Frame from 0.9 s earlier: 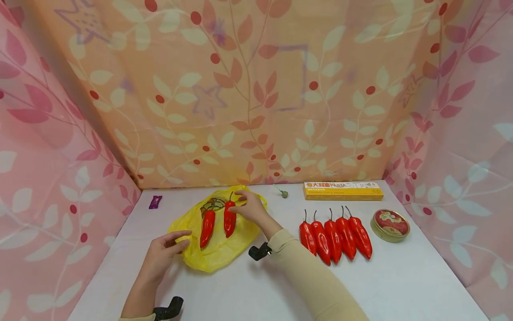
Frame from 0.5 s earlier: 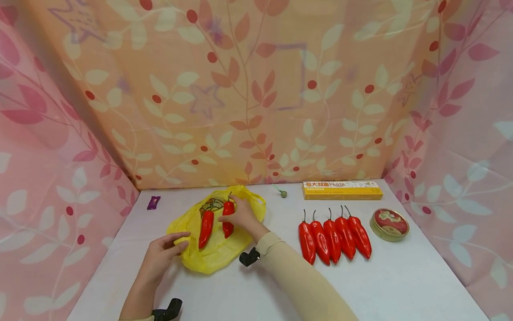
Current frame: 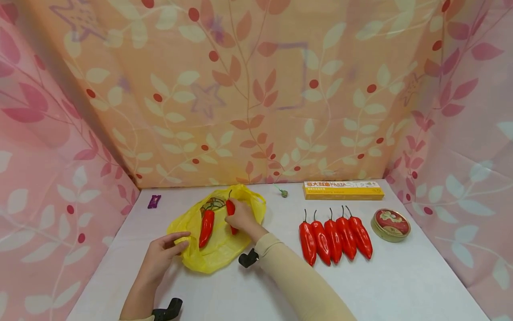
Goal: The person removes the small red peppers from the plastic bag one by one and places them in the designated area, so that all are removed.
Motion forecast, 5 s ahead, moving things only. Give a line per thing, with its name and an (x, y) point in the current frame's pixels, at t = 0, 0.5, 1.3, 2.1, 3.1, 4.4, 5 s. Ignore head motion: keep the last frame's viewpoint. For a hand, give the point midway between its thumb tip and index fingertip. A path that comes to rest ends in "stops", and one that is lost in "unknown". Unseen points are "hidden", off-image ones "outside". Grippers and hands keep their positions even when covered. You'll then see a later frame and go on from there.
small red pepper: (232, 217) (231, 219) (258, 228) (295, 241) stops
right hand: (226, 209) (224, 207) (251, 216) (291, 227) (282, 223) (204, 213) (202, 222)

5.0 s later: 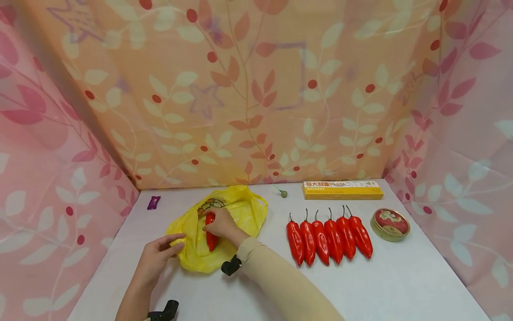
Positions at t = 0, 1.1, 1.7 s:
small red pepper: (211, 231) (242, 230) (272, 238)
right hand: (201, 223) (233, 217) (265, 224)

